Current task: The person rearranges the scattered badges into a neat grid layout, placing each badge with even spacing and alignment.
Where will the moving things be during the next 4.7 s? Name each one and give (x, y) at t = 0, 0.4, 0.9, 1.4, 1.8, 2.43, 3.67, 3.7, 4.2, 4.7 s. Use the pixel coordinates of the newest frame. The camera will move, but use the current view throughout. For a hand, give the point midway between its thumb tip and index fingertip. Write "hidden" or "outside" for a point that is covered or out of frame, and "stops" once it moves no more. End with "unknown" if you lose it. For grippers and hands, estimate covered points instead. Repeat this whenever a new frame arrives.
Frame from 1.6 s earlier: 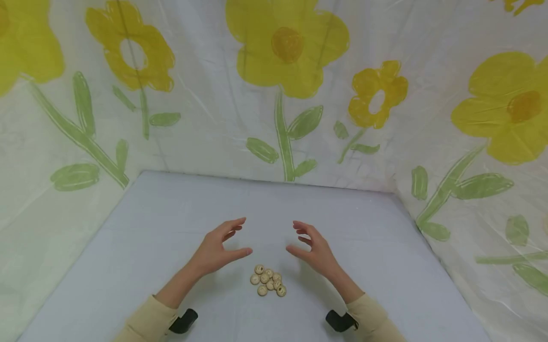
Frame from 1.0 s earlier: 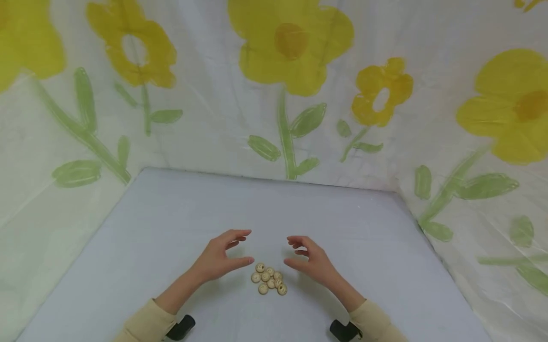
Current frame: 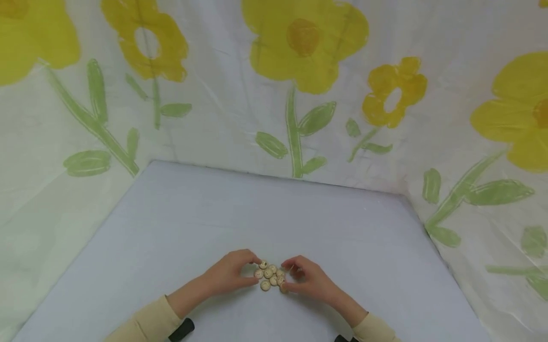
round wooden badge: (283, 288) (284, 286) (285, 285) (284, 287) (285, 286) (286, 284) (279, 247) (279, 246) (273, 231) (269, 223)
right hand: (279, 277) (280, 284) (279, 287) (279, 288) (279, 289) (280, 285) (275, 249) (275, 248) (269, 232) (265, 224)

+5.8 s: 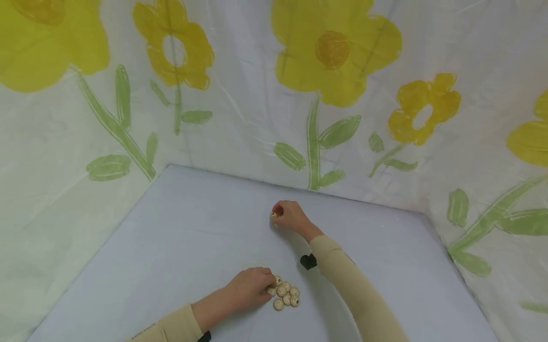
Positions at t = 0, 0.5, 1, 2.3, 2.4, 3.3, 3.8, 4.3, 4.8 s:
round wooden badge: (274, 216) (270, 209) stops
right hand: (270, 215) (267, 209) (265, 206) (274, 207) (275, 208) (283, 215) (289, 224) (290, 237) (292, 254)

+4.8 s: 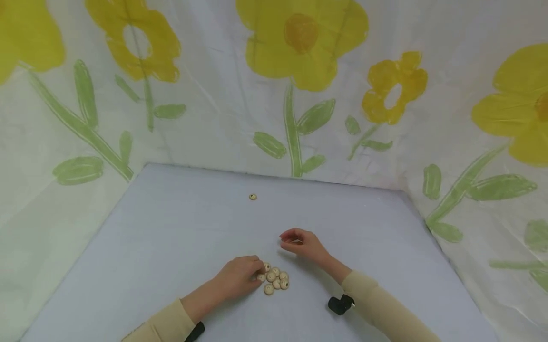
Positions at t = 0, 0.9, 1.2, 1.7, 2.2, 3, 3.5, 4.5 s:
round wooden badge: (284, 284) (284, 284) (284, 284) (284, 284) (285, 283) (285, 283) (286, 284) (283, 271)
right hand: (278, 242) (282, 270) (281, 277) (281, 283) (280, 284) (280, 286) (280, 285) (278, 274)

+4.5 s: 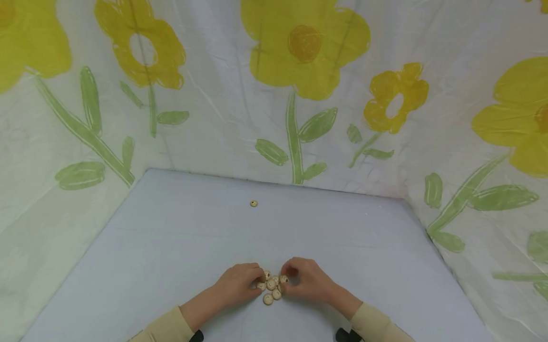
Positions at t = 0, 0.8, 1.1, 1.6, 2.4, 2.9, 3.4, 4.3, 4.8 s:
round wooden badge: (283, 279) (283, 266) (283, 260) (284, 249) (285, 233) (283, 223) (283, 216) (282, 208) (281, 207)
right hand: (279, 281) (279, 267) (279, 261) (281, 250) (282, 234) (280, 224) (280, 217) (278, 208) (278, 208)

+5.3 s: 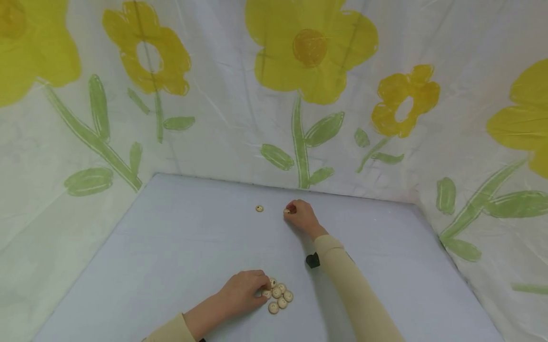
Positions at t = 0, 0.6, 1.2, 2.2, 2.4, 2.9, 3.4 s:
right hand: (283, 212) (291, 214) (291, 223) (294, 241) (294, 244) (292, 253) (292, 263)

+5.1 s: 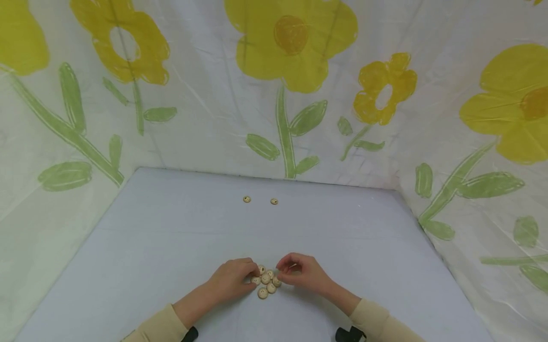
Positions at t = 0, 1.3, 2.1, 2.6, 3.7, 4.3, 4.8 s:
round wooden badge: (277, 282) (276, 281) (279, 277) (281, 272) (289, 250) (294, 238) (298, 228)
right hand: (274, 274) (272, 282) (275, 280) (278, 274) (286, 252) (291, 239) (296, 230)

